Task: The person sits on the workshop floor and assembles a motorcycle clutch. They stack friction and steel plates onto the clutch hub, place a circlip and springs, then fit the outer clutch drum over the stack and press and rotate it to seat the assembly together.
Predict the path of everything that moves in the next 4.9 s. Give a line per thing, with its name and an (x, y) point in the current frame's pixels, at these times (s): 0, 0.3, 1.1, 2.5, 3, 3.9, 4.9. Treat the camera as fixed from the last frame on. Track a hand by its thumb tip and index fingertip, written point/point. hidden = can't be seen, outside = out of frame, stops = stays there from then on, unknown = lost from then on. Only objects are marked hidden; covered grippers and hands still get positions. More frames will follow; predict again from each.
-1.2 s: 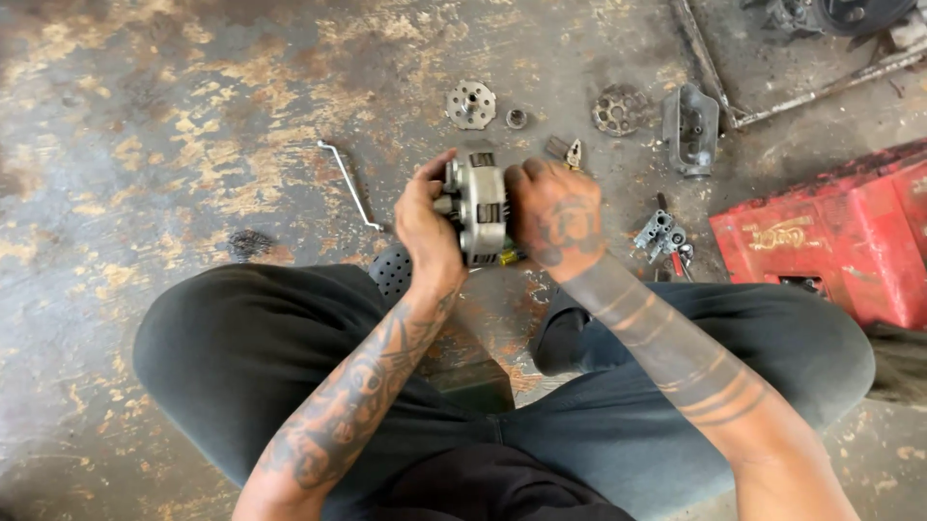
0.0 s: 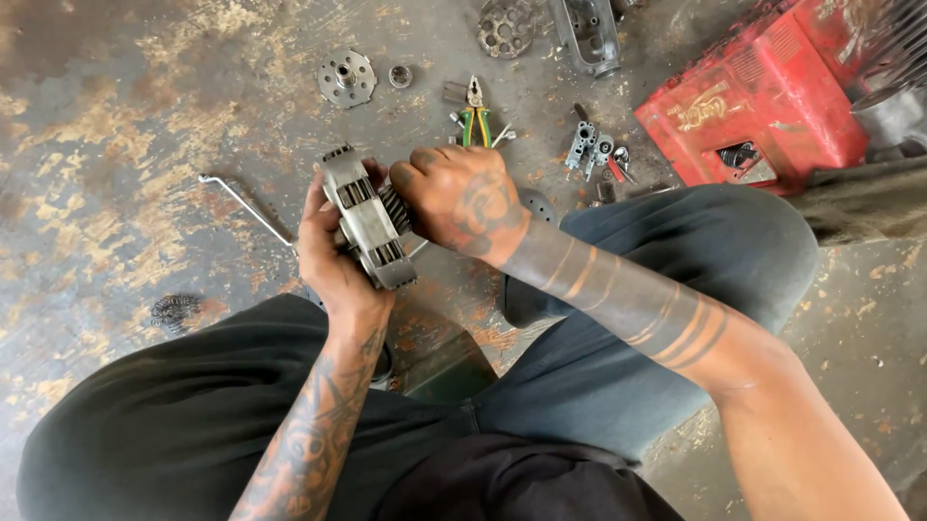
metal clutch drum assembly with geared shaft: (368, 217) (373, 228) (398, 224) (367, 289) (365, 272) (379, 284) (376, 260)
left hand: (333, 211)/(338, 161) (346, 226)/(346, 161) (343, 194)/(387, 157) (311, 280)/(375, 201) (307, 275)/(356, 185) (317, 295)/(369, 201) (316, 269)/(352, 183)
right hand: (395, 250)/(413, 178) (406, 209)/(410, 207) (434, 190)/(434, 180) (419, 274)/(392, 292) (401, 291)/(409, 249) (425, 241)/(416, 290) (416, 280)/(412, 252)

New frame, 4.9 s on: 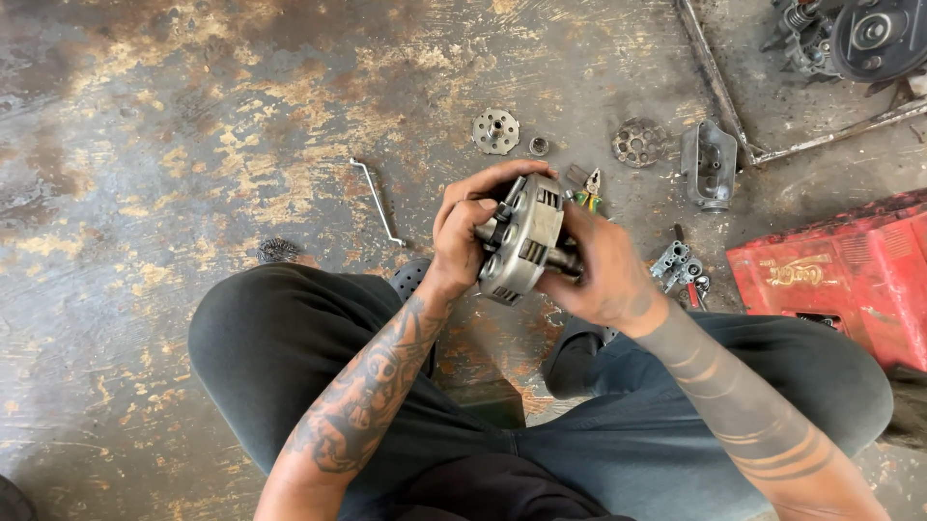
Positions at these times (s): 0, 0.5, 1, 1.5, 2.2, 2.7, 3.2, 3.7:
metal clutch drum assembly with geared shaft: (523, 239) (522, 247) (519, 230) (512, 237) (525, 238) (494, 230) (506, 233) (511, 234)
left hand: (497, 219)/(551, 168) (497, 227)/(553, 180) (493, 211)/(543, 163) (486, 218)/(537, 172) (494, 214)/(552, 168) (493, 220)/(521, 173) (475, 210)/(529, 165) (483, 207)/(524, 163)
right hand: (536, 272)/(537, 250) (565, 230)/(525, 274) (533, 255)/(546, 228) (532, 267)/(537, 217) (532, 263)/(529, 236) (528, 283)/(541, 204) (521, 280)/(535, 218) (520, 264)/(530, 236)

